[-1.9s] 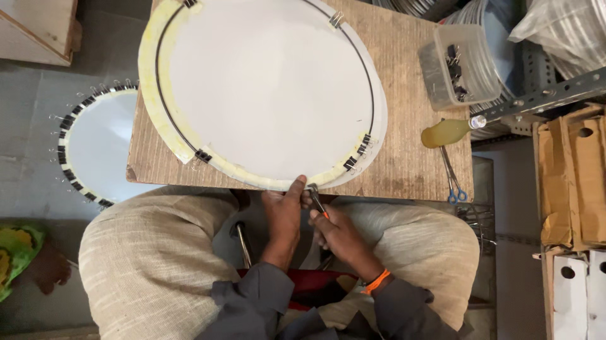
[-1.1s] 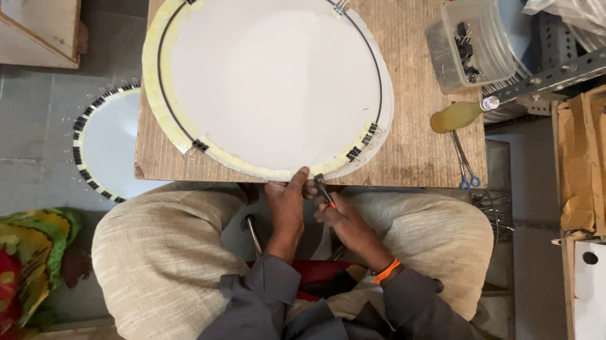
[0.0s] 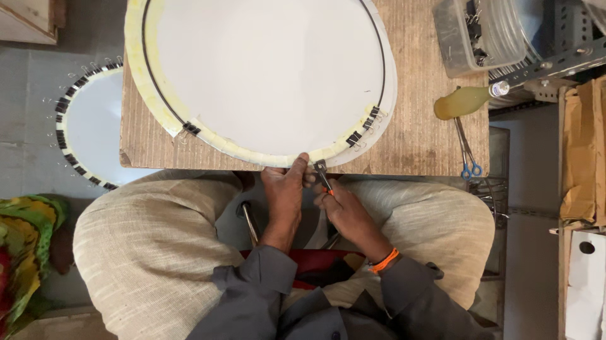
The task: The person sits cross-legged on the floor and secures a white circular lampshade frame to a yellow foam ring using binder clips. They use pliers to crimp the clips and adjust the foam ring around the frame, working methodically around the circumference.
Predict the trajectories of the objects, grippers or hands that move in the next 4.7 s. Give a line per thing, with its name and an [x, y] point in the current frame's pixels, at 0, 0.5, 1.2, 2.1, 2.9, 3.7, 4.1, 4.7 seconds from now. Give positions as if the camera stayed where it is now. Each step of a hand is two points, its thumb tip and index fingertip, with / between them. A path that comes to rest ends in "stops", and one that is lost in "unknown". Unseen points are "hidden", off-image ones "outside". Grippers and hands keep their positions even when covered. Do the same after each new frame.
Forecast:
right hand: [325, 195]/[319, 192] [322, 197]/[317, 192] [319, 195]/[311, 197] [320, 188]/[314, 170] [308, 192]/[304, 187] [320, 191]/[317, 191] [313, 186]/[306, 176] [327, 189]/[321, 189]

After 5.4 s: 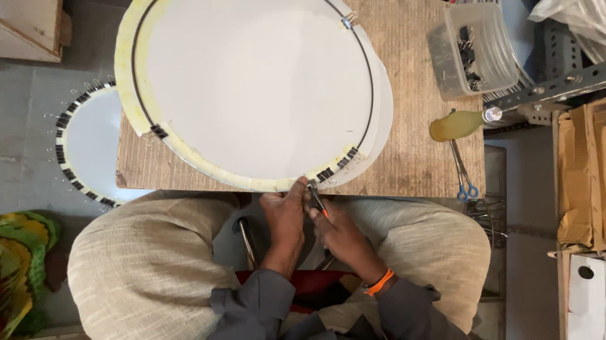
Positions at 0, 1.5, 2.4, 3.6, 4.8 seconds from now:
white circular lampshade frame with yellow rim and clips: [252, 84] [264, 73] [307, 104] stops
small orange-handled nippers: [319, 202] [347, 212] hidden hidden [420, 181]
left hand: [304, 178]/[305, 184] [296, 174]/[300, 186] [336, 170]/[335, 172] unknown
right hand: [314, 212]/[308, 205] [344, 221]/[342, 202] [263, 165]/[260, 130] unknown

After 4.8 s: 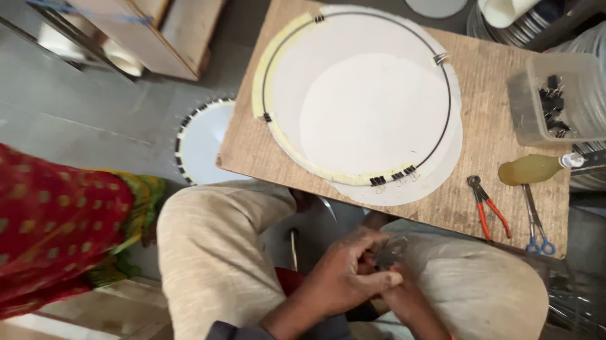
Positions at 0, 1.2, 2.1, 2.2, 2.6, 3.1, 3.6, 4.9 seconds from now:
white circular lampshade frame with yellow rim and clips: [357, 97] [374, 80] [376, 86] [370, 91] [366, 96] stops
large red-handled pliers: [388, 255] [498, 133] [521, 191] [513, 191] [511, 185] [493, 176] [486, 178] [461, 167]
left hand: [374, 259]/[374, 228] [292, 130]/[291, 138] [342, 180]/[342, 170] [380, 203]/[392, 188] [401, 196]/[410, 176] [402, 196]/[409, 176] [403, 194]/[410, 176] [393, 195]/[405, 173]
right hand: [363, 274]/[357, 258] [485, 129]/[487, 129] [499, 185]/[493, 179] [497, 176]/[488, 175] [483, 169]/[474, 169] [459, 159]/[452, 161] [451, 163]/[448, 163] [433, 152]/[431, 154]

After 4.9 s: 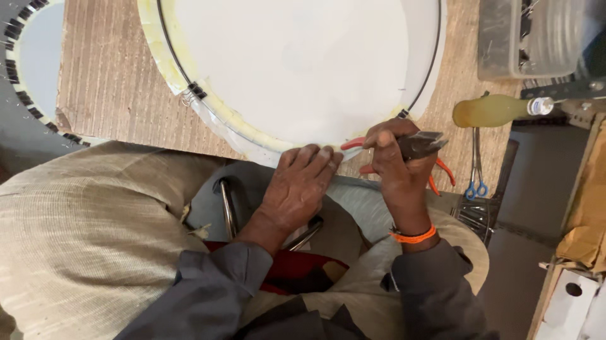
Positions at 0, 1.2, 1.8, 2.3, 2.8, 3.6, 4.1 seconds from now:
white circular lampshade frame with yellow rim and clips: [299, 38] [301, 40] [301, 41] [308, 46] [309, 49] stops
large red-handled pliers: [398, 148] [400, 139] [386, 131] [415, 107] [387, 131] [385, 146] [387, 141]
left hand: [321, 179]/[339, 152] [310, 181]/[330, 151] [305, 176]/[316, 148] [304, 177]/[319, 151] [303, 176]/[320, 151] [306, 175]/[321, 149] [297, 181]/[311, 151]
right hand: [385, 135]/[378, 135] [378, 124]/[369, 130] [363, 126]/[353, 122] [410, 109]/[412, 107] [365, 130]/[391, 118] [362, 140]/[361, 131] [362, 135]/[360, 130]

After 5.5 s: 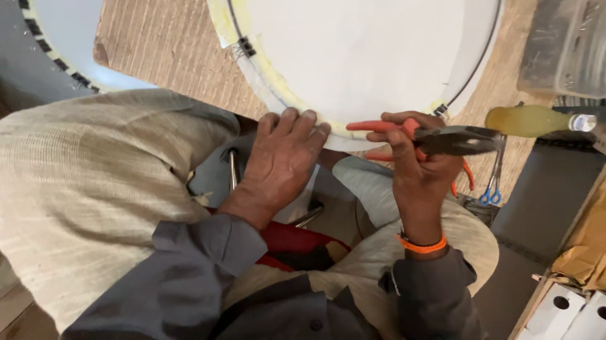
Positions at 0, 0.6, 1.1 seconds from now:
large red-handled pliers: [421, 140] [399, 136] [386, 138]
left hand: [310, 148]/[324, 125] [298, 147]/[316, 124] [294, 147]/[310, 125]
right hand: [392, 126]/[390, 117] [375, 127]/[373, 118] [360, 127]/[359, 119]

